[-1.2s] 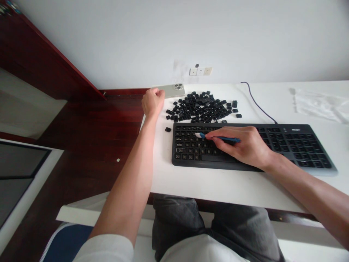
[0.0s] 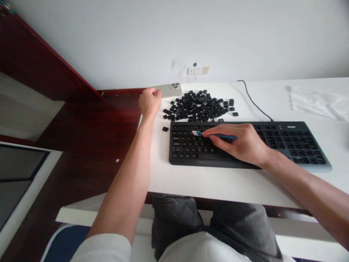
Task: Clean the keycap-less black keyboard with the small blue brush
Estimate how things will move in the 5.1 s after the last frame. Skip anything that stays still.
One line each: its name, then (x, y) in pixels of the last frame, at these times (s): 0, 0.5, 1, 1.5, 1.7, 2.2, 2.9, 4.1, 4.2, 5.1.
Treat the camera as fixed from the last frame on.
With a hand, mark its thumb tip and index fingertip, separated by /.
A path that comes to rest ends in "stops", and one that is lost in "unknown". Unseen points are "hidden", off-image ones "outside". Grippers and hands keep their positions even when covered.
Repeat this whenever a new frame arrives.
small blue brush with white bristles: (214, 135) (215, 136) (215, 135) (213, 136) (220, 126) (220, 126) (226, 124) (219, 134) (219, 135) (219, 140)
right hand: (211, 136)/(202, 136) (213, 137)/(204, 138) (212, 137)/(202, 137) (211, 138)/(200, 138) (218, 129)/(206, 126) (217, 127)/(211, 131) (221, 124)/(216, 132) (216, 137)/(213, 141) (215, 137)/(212, 141) (215, 144)/(210, 148)

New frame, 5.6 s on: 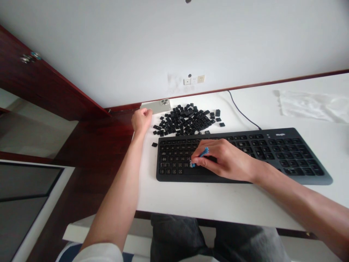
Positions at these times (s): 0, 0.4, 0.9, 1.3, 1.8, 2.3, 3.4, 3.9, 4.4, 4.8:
small blue brush with white bristles: (200, 156) (200, 156) (205, 152) (207, 146) (207, 144) (207, 136) (205, 140) (205, 141) stops
right hand: (194, 160)/(194, 164) (195, 160)/(194, 164) (198, 155)/(202, 162) (200, 148)/(204, 155) (203, 146)/(204, 154) (205, 135)/(205, 145) (202, 142)/(201, 150) (201, 142)/(201, 150) (202, 141)/(204, 149) (202, 143)/(205, 151)

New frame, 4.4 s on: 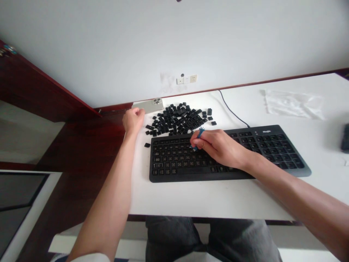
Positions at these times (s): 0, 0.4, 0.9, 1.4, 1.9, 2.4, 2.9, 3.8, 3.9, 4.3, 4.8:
small blue brush with white bristles: (197, 139) (199, 141) (196, 150) (198, 146) (197, 152) (197, 152) (205, 131) stops
right hand: (194, 140)/(196, 148) (194, 142)/(197, 150) (192, 154)/(195, 158) (193, 150)/(197, 157) (193, 156)/(198, 162) (192, 156)/(199, 162) (198, 132)/(202, 141) (200, 131)/(206, 143) (201, 129)/(204, 141) stops

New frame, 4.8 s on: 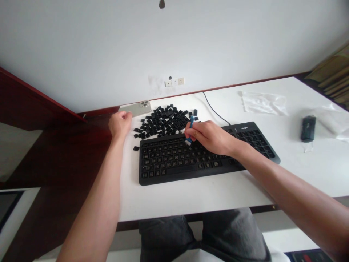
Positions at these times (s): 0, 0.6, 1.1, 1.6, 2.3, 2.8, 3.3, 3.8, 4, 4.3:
small blue brush with white bristles: (190, 130) (189, 136) (190, 137) (191, 141) (191, 138) (203, 136) (204, 140) (206, 141) (203, 144) (203, 142)
right hand: (186, 130)/(189, 140) (185, 135)/(190, 144) (185, 136)/(191, 144) (186, 141)/(192, 149) (187, 140)/(191, 148) (199, 140)/(195, 141) (202, 145)/(200, 147) (201, 145)/(200, 148) stops

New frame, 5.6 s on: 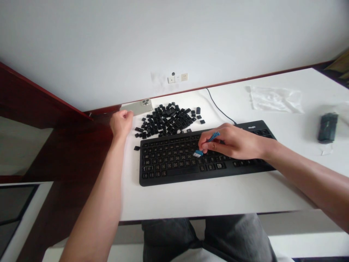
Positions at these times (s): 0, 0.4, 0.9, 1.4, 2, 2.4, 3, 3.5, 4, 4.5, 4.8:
small blue brush with white bristles: (207, 144) (207, 146) (207, 150) (209, 157) (210, 157) (211, 151) (211, 149) (211, 153) (210, 128) (211, 128) (213, 129)
right hand: (203, 150)/(201, 154) (206, 150)/(204, 156) (206, 155)/(205, 162) (208, 159)/(208, 167) (209, 162)/(205, 168) (207, 158)/(203, 163) (208, 155)/(204, 161) (208, 158)/(207, 166) (205, 130)/(205, 140) (205, 130)/(205, 139) (208, 132)/(209, 142)

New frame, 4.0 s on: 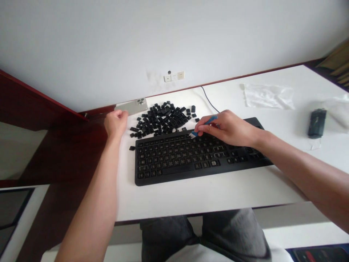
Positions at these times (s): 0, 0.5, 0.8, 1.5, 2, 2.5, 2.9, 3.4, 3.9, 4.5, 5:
small blue brush with white bristles: (203, 126) (204, 126) (207, 127) (210, 123) (209, 123) (216, 121) (219, 119) (221, 116) (223, 120) (228, 122) (227, 123)
right hand: (198, 128)/(199, 138) (198, 128)/(199, 137) (201, 130)/(203, 140) (204, 125)/(207, 136) (206, 127)/(208, 136) (213, 123)/(212, 132) (214, 123)/(214, 131) (215, 121)/(216, 129) (218, 127)/(219, 133) (225, 131)/(217, 132) (227, 129)/(220, 130)

